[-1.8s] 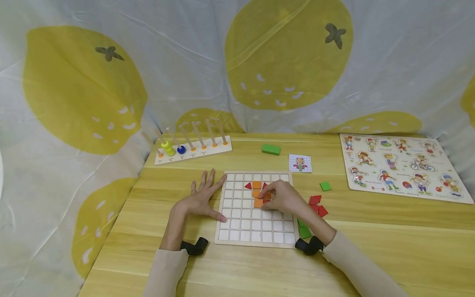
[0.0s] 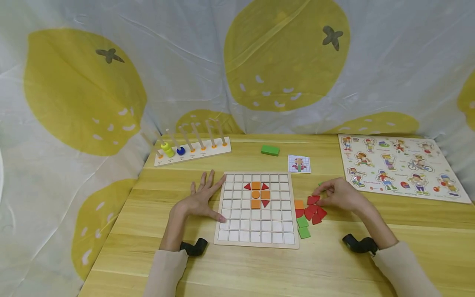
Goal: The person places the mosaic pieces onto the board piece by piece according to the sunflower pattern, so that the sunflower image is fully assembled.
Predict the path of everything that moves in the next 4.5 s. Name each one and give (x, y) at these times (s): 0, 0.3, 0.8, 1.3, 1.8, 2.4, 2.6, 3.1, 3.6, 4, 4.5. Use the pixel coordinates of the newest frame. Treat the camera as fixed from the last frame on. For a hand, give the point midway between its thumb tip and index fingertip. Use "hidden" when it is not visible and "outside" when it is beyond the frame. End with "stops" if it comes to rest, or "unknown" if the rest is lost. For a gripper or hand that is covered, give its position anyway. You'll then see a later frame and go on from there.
red triangle tile: (316, 198) (316, 191) (316, 192) (309, 188) (251, 203) (246, 204) stops
right hand: (311, 200) (312, 194) (312, 195) (304, 192) (249, 206) (241, 207) (242, 206) (246, 204) (288, 193) (297, 201) (299, 198)

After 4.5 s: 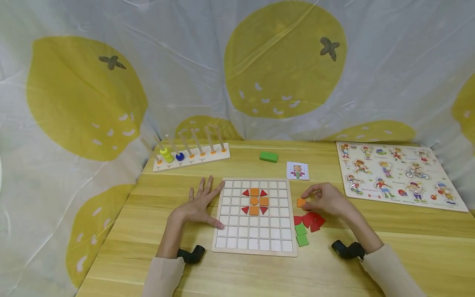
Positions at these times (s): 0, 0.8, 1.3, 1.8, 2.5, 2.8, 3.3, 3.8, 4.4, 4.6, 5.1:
orange square tile: (301, 202) (301, 199) (270, 197) (247, 200) stops
green square tile: (322, 193) (322, 193) (322, 193) (322, 193) (322, 193) (322, 193) (322, 192) (321, 193) (292, 200) (269, 212) (259, 217)
right hand: (298, 204) (300, 201) (269, 198) (244, 203) (241, 202) (266, 198) (316, 194) (318, 195) (291, 202) (269, 214) (257, 220)

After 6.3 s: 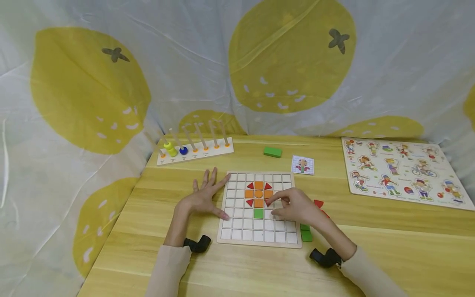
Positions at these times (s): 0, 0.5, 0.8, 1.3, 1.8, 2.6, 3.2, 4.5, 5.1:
red quarter-circle tile: (318, 203) (318, 203) (317, 204) (319, 203) (318, 204) (316, 204) (278, 212) (269, 214) (269, 214)
right hand: (266, 210) (313, 203) (314, 205) (316, 206) (317, 208) (314, 206) (277, 213) (266, 216) (271, 213)

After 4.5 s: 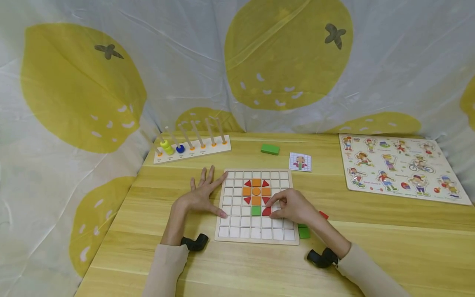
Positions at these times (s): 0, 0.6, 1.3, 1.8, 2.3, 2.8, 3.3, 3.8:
red quarter-circle tile: hidden hidden (300, 211) (304, 204) stops
right hand: (263, 214) (269, 211) (300, 209) (301, 201) stops

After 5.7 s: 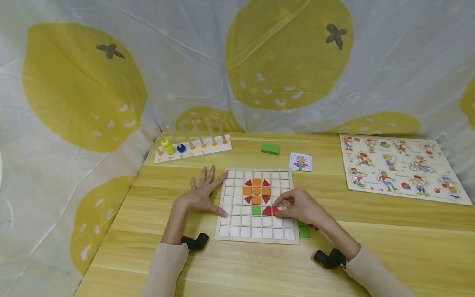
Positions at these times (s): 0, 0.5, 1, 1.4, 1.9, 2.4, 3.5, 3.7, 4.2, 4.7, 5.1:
green square tile: (302, 222) (302, 222) (306, 208) (307, 208) (269, 218) (257, 221) stops
red quarter-circle tile: (312, 218) (312, 218) (312, 218) (312, 218) (312, 218) (312, 218) (312, 218) (312, 218) (312, 218) (316, 208) (317, 209)
right hand: (271, 212) (299, 214) (302, 210) (304, 209) (267, 222) (254, 225) (252, 223) (262, 216) (313, 206) (307, 208) (309, 211)

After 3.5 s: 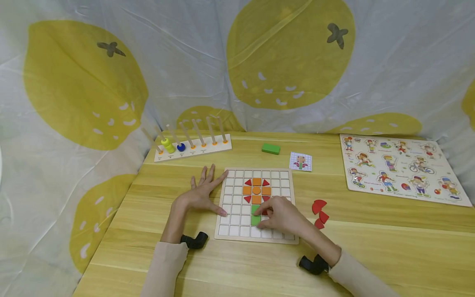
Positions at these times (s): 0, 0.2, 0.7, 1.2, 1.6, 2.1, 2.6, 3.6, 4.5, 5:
red quarter-circle tile: (315, 209) (315, 209) (315, 209) (316, 208) (317, 210) (315, 210) (308, 211) (312, 219) (296, 215) (268, 222)
right hand: (252, 223) (262, 216) (312, 206) (307, 208) (309, 211) (309, 210) (306, 212) (306, 221) (288, 218) (263, 224)

